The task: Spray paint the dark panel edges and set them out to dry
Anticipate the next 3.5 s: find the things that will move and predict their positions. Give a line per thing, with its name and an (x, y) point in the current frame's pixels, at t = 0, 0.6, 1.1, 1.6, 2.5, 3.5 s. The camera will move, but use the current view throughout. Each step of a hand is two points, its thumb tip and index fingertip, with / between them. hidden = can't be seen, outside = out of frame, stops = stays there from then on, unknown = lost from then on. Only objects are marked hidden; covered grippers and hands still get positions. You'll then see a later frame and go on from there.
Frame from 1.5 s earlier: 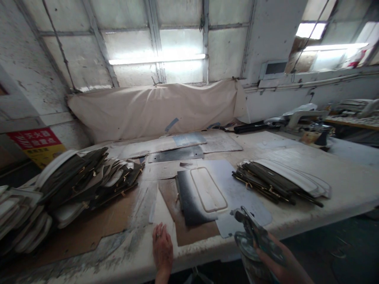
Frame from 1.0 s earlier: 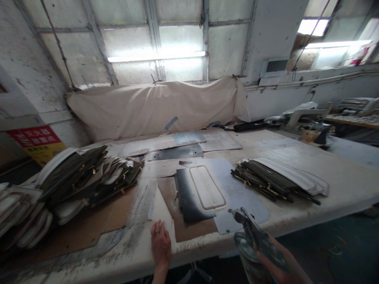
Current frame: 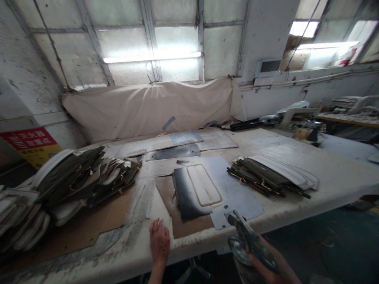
spray gun with green hose: (246, 242) (260, 244) (242, 247) (241, 249) (244, 248) (259, 230)
right hand: (247, 251)/(241, 240) (262, 256)/(256, 244) (242, 261)/(239, 255) (241, 263)/(236, 253) (244, 262)/(240, 254) (260, 236)/(255, 233)

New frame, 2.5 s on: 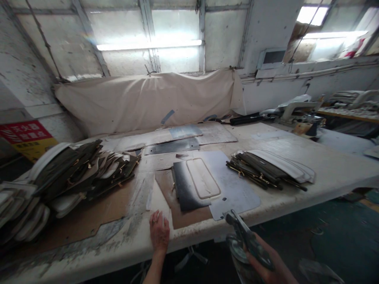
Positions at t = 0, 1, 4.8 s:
spray gun with green hose: (243, 239) (258, 221) (199, 157)
right hand: (244, 252)/(239, 244) (259, 227)/(254, 224) (195, 152)/(196, 154)

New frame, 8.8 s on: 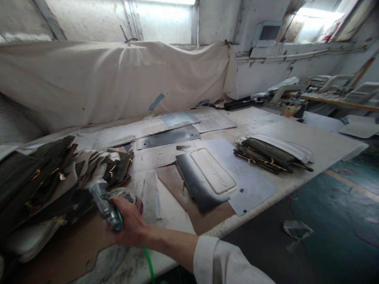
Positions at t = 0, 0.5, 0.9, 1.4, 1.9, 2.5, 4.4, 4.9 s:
spray gun with green hose: (113, 210) (120, 206) (124, 208) (124, 208) (124, 208) (124, 208) hidden hidden
black paint-dusted masking sheet: (192, 186) (192, 186) (192, 186) (192, 186) (191, 174) (179, 160) hidden hidden
right hand: (106, 227)/(104, 211) (115, 229)/(126, 190) (181, 219)/(181, 189) (262, 202)/(256, 194) (249, 194)/(243, 187) (213, 170)/(213, 174) unknown

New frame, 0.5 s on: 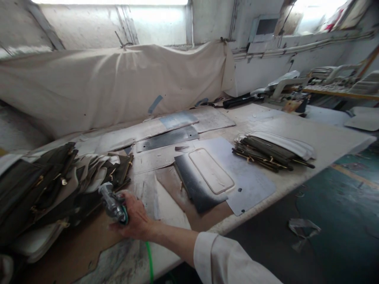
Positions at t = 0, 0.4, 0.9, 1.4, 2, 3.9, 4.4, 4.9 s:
black paint-dusted masking sheet: (191, 186) (191, 186) (191, 186) (188, 176) (177, 162) hidden hidden hidden
right hand: (110, 231)/(120, 194) (171, 221)/(172, 192) (257, 202)/(251, 193) (244, 194)/(238, 187) (207, 171)/(208, 175) unknown

